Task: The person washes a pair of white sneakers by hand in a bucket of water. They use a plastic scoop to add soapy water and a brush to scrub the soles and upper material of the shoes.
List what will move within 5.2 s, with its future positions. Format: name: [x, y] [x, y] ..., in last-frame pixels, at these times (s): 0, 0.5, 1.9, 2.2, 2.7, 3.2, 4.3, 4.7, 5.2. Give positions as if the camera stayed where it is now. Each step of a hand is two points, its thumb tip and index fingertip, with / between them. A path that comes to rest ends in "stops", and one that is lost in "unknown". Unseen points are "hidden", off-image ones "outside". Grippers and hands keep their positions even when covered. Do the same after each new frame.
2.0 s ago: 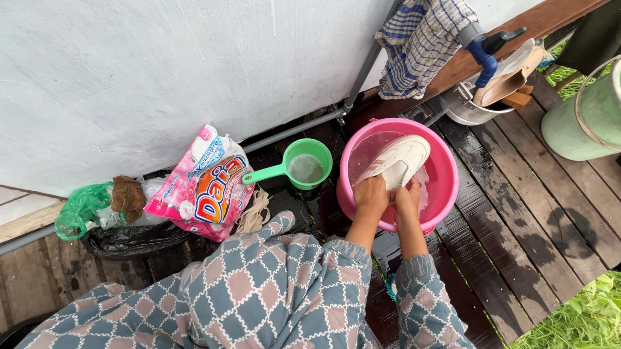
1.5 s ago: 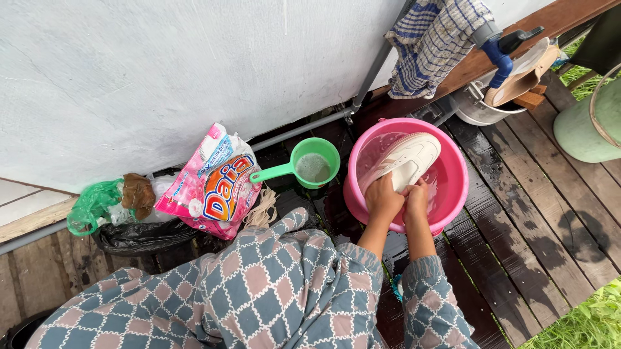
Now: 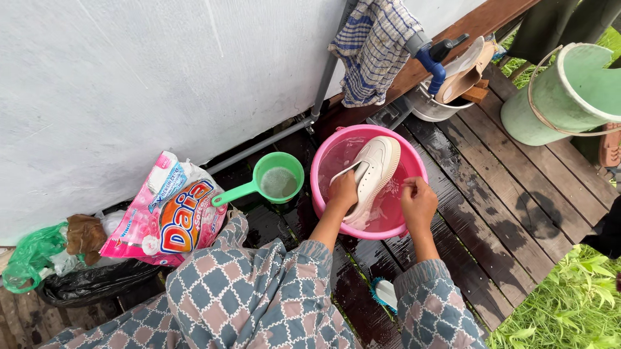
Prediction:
white sneaker: [372, 174] [375, 174] [379, 178] [379, 179] [378, 182] [381, 180] [366, 171] [393, 165] [365, 175]
left hand: [353, 185]/[352, 179] [357, 183]/[357, 183] [362, 192]/[360, 186] [364, 195]/[361, 187] [369, 196]/[363, 184] [374, 192]/[365, 182] [367, 192]/[363, 181] [380, 194]/[381, 178] [362, 193]/[353, 207]
right hand: [409, 185]/[407, 182] [414, 186]/[410, 182] [413, 186]/[410, 182] [415, 186]/[411, 182] [413, 187]/[409, 182] [415, 186]/[410, 184] [362, 186]/[390, 176] [395, 189]/[423, 175] [373, 191]/[383, 179]

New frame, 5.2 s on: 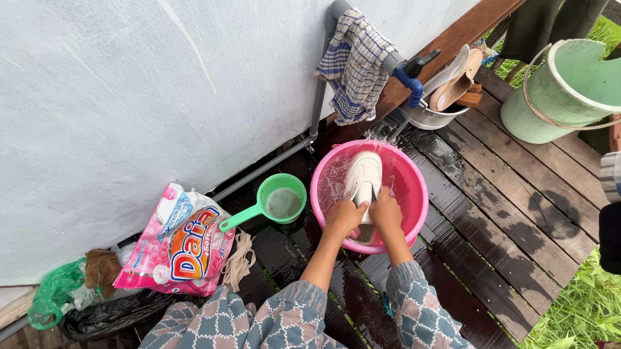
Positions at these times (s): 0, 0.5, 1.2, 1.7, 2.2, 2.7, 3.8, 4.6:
white sneaker: [364, 188] [359, 184] [356, 189] [404, 165] [374, 166] [358, 189] [377, 182] [389, 188]
left hand: [363, 207]/[356, 221] [365, 203]/[350, 187] [339, 206]/[339, 204] [364, 185]/[367, 163] [351, 189]/[344, 169] [349, 216]/[347, 208] [343, 171]/[349, 169] [361, 191]/[366, 177]
right hand: [374, 203]/[383, 190] [362, 206]/[374, 195] [368, 214]/[370, 200] [404, 196]/[421, 178] [391, 194]/[397, 171] [373, 210]/[378, 190] [396, 197]/[398, 178] [436, 254]/[437, 242]

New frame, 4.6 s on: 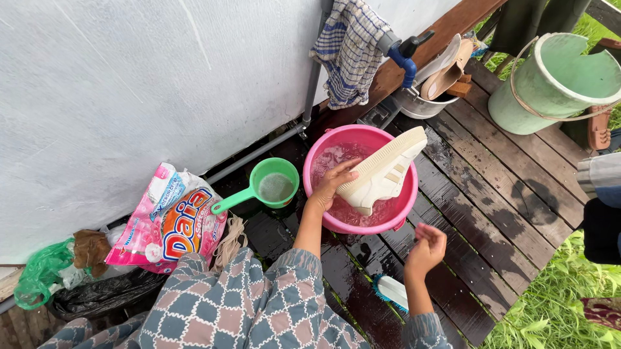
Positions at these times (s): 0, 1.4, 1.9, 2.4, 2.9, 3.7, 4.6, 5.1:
white sneaker: [381, 172] [342, 164] [338, 163] [336, 156] [344, 147] [340, 157] [346, 169] [353, 168]
scrub brush with blue bristles: [391, 292] [369, 184] [373, 143] [344, 170] [321, 173] [365, 157] [355, 178] [378, 154]
left hand: [355, 173]/[360, 160] [327, 149]/[307, 156] [324, 147]/[308, 155] [327, 143]/[308, 153] [307, 140]/[300, 154] [322, 151]/[324, 139] [326, 161]/[332, 161] [351, 165]/[347, 175]
right hand: [425, 237]/[426, 226] [360, 181]/[386, 173] [361, 148]/[382, 138] [344, 175]/[367, 160] [324, 184]/[347, 158] [374, 156]/[382, 147] [356, 193]/[372, 167] [385, 155]/[389, 143]

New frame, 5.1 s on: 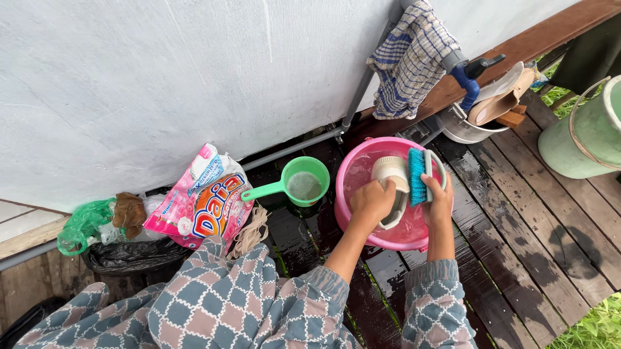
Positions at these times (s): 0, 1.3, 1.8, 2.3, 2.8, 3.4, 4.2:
white sneaker: [390, 184] [372, 191] [365, 199] [357, 205] [394, 195] [390, 221] [381, 199]
scrub brush with blue bristles: [425, 176] [418, 188] [389, 172] [372, 175] [422, 144] [417, 189] [481, 196]
left hand: [389, 181]/[381, 190] [347, 157]/[352, 173] [350, 166]/[359, 180] [345, 165]/[352, 178] [397, 222]/[382, 214] [388, 213]/[389, 207] [322, 190]/[335, 187]
right hand: [426, 177]/[431, 165] [410, 200]/[429, 184] [382, 176]/[393, 161] [368, 182]/[379, 168] [415, 147]/[432, 137] [416, 193]/[428, 188] [478, 199]/[489, 204]

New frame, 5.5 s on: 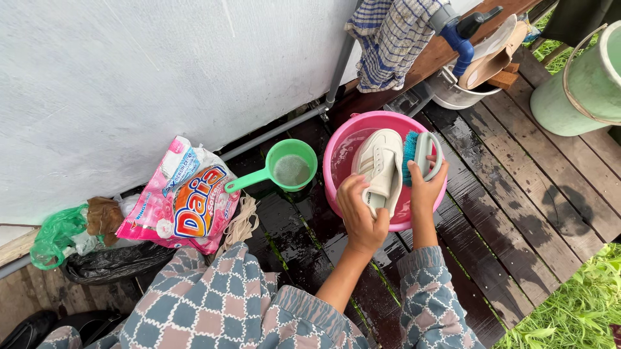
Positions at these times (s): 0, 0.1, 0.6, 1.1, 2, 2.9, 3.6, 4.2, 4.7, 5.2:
white sneaker: [379, 170] [378, 172] [375, 172] [376, 172] [375, 178] [373, 178] [358, 179] [363, 177] [350, 193] [359, 184]
scrub brush with blue bristles: [421, 158] [420, 160] [420, 158] [420, 156] [414, 156] [415, 157] [408, 166] [354, 186] [372, 164] [424, 149]
left hand: [380, 207]/[376, 186] [380, 212]/[363, 186] [378, 227]/[377, 222] [380, 212]/[351, 191] [400, 219]/[402, 198] [404, 214]/[404, 208] [353, 188]/[357, 161] [344, 196]/[350, 170] [345, 197]/[354, 173] [346, 195]/[355, 165]
right hand: [411, 163]/[428, 158] [414, 164]/[427, 159] [417, 162]/[428, 156] [417, 163]/[429, 156] [412, 163]/[421, 155] [414, 162]/[422, 157] [401, 181]/[420, 161] [353, 209]/[357, 180] [364, 180]/[374, 154] [416, 153]/[433, 145]

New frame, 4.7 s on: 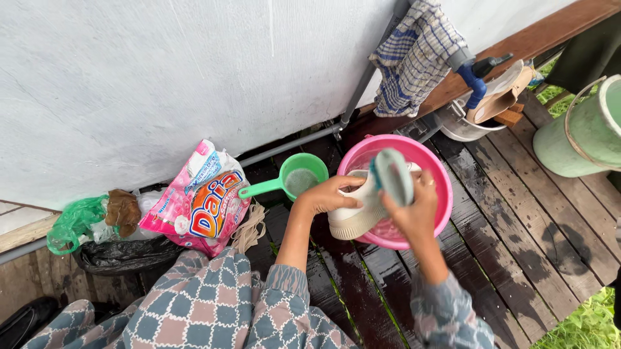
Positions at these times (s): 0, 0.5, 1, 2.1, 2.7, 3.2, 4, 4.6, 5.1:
white sneaker: [364, 205] [374, 196] [360, 185] [411, 211] [406, 218] [405, 216] [392, 211] [406, 202] [405, 193]
scrub brush with blue bristles: [391, 177] [436, 171] [405, 198] [477, 161] [426, 172] [427, 174] [463, 181] [387, 189] [382, 205]
left hand: [360, 207]/[370, 185] [361, 206]/[371, 178] [335, 201]/[341, 179] [386, 197]/[370, 194] [379, 217]/[364, 178] [370, 199]/[378, 193] [356, 195]/[364, 192] [380, 205]/[381, 180] [348, 167]/[383, 165]
right hand: [382, 192]/[393, 169] [430, 174]/[446, 168] [392, 206]/[414, 199] [492, 176]/[469, 160] [439, 173]/[417, 173] [440, 176]/[419, 173] [453, 183]/[464, 178] [377, 198]/[397, 184] [373, 209]/[396, 197]

